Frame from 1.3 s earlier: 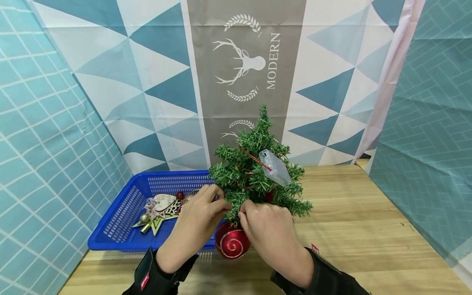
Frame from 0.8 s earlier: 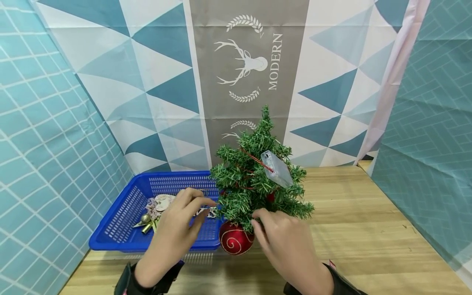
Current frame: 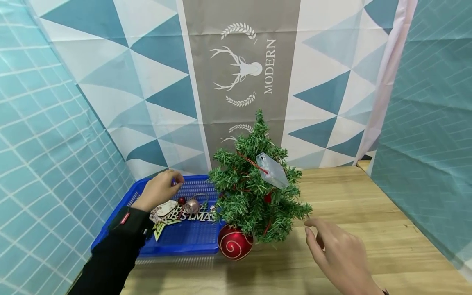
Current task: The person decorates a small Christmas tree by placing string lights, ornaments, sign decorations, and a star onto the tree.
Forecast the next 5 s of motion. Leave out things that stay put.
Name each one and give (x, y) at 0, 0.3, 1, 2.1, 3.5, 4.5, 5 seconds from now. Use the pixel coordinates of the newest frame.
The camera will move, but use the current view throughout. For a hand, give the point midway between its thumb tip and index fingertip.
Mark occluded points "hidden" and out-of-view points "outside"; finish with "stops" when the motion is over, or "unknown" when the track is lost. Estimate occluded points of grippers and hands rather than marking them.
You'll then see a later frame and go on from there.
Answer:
shiny pale pink bauble: (192, 206) (192, 206) (192, 207) (175, 182) (254, 246) (272, 285) (273, 284)
left hand: (176, 184) (183, 188) (191, 208) (179, 182) (249, 243) (281, 274) (276, 267)
right hand: (303, 230) (314, 239) (319, 247) (310, 249) (276, 250) (276, 278) (285, 269)

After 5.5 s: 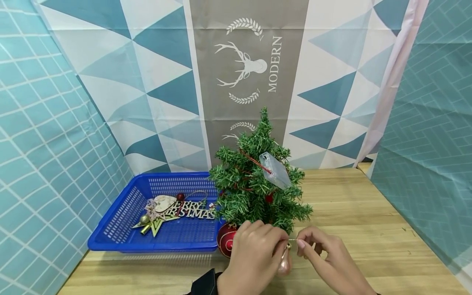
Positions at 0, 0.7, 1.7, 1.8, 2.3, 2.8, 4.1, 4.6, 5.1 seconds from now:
shiny pale pink bauble: (282, 263) (287, 254) (284, 258) (284, 260) (285, 257) (289, 250) (288, 248) (284, 254) (283, 252)
left hand: (284, 244) (281, 238) (276, 233) (278, 233) (278, 244) (282, 235) (278, 230) (279, 236) (275, 241)
right hand: (295, 245) (294, 237) (292, 232) (292, 232) (292, 239) (294, 232) (290, 225) (286, 235) unknown

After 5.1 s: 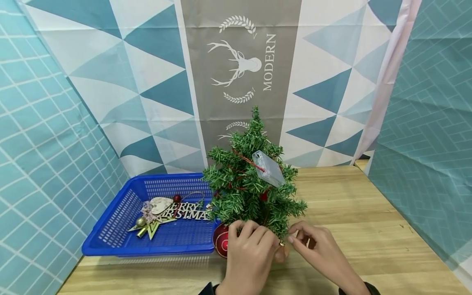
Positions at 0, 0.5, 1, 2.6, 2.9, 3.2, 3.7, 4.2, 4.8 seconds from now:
small gold bauble: (141, 222) (141, 222) (141, 222) (141, 220) (150, 205) (159, 190) (180, 201) (244, 225) (248, 256)
left hand: (271, 242) (183, 212) (129, 187) (133, 218) (138, 209) (154, 194) (179, 206) (242, 230) (247, 259)

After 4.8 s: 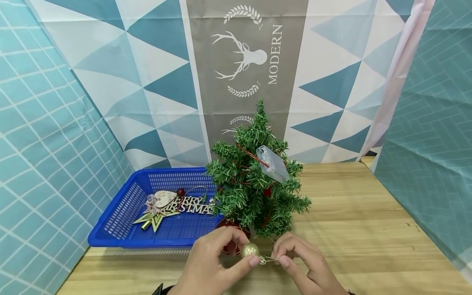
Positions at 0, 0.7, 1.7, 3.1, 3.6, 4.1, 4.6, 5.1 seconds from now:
small gold bauble: (251, 252) hidden (285, 239) (287, 204) (286, 202) (286, 205) (282, 205) (282, 205)
left hand: (250, 256) (268, 274) (277, 232) (274, 196) (274, 191) (275, 194) (248, 204) (153, 187)
right hand: (275, 262) (269, 282) (294, 234) (294, 192) (293, 184) (292, 194) (297, 207) (308, 214)

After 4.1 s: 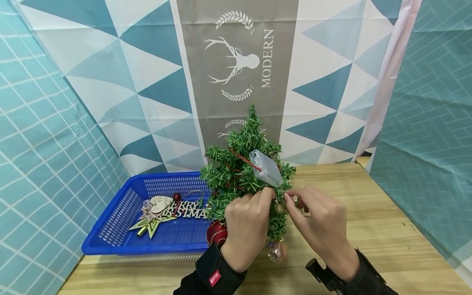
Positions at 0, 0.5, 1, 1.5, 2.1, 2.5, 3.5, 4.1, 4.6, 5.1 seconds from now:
small dark red bauble: (177, 197) (177, 197) (177, 197) (177, 197) (176, 197) (173, 190) (236, 290) (253, 281) (247, 274) (249, 227)
left hand: (268, 198) (240, 208) (147, 192) (167, 196) (170, 197) (163, 197) (229, 291) (240, 286) (246, 274) (238, 225)
right hand: (285, 197) (290, 209) (302, 216) (310, 227) (306, 233) (291, 241) (244, 281) (248, 276) (244, 277) (252, 224)

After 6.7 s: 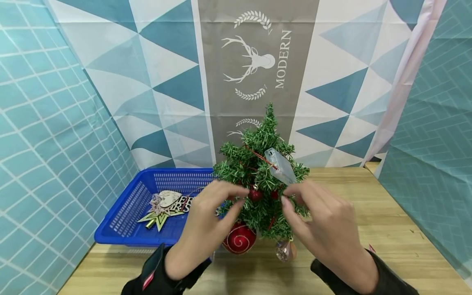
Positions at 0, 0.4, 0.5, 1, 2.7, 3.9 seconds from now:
large red bauble with gold swirls: (240, 237) (240, 237) (240, 237) (240, 237) (299, 249) (315, 210)
small dark red bauble: (255, 195) (255, 195) (255, 195) (255, 195) (307, 194) (308, 164)
small green Christmas tree: (262, 175) (262, 175) (262, 175) (262, 173) (266, 181) (269, 182)
left hand: (243, 201) outside outside (248, 257) (261, 267) (257, 261)
right hand: (284, 199) (305, 244) (306, 251) (273, 266) (278, 274) (279, 269)

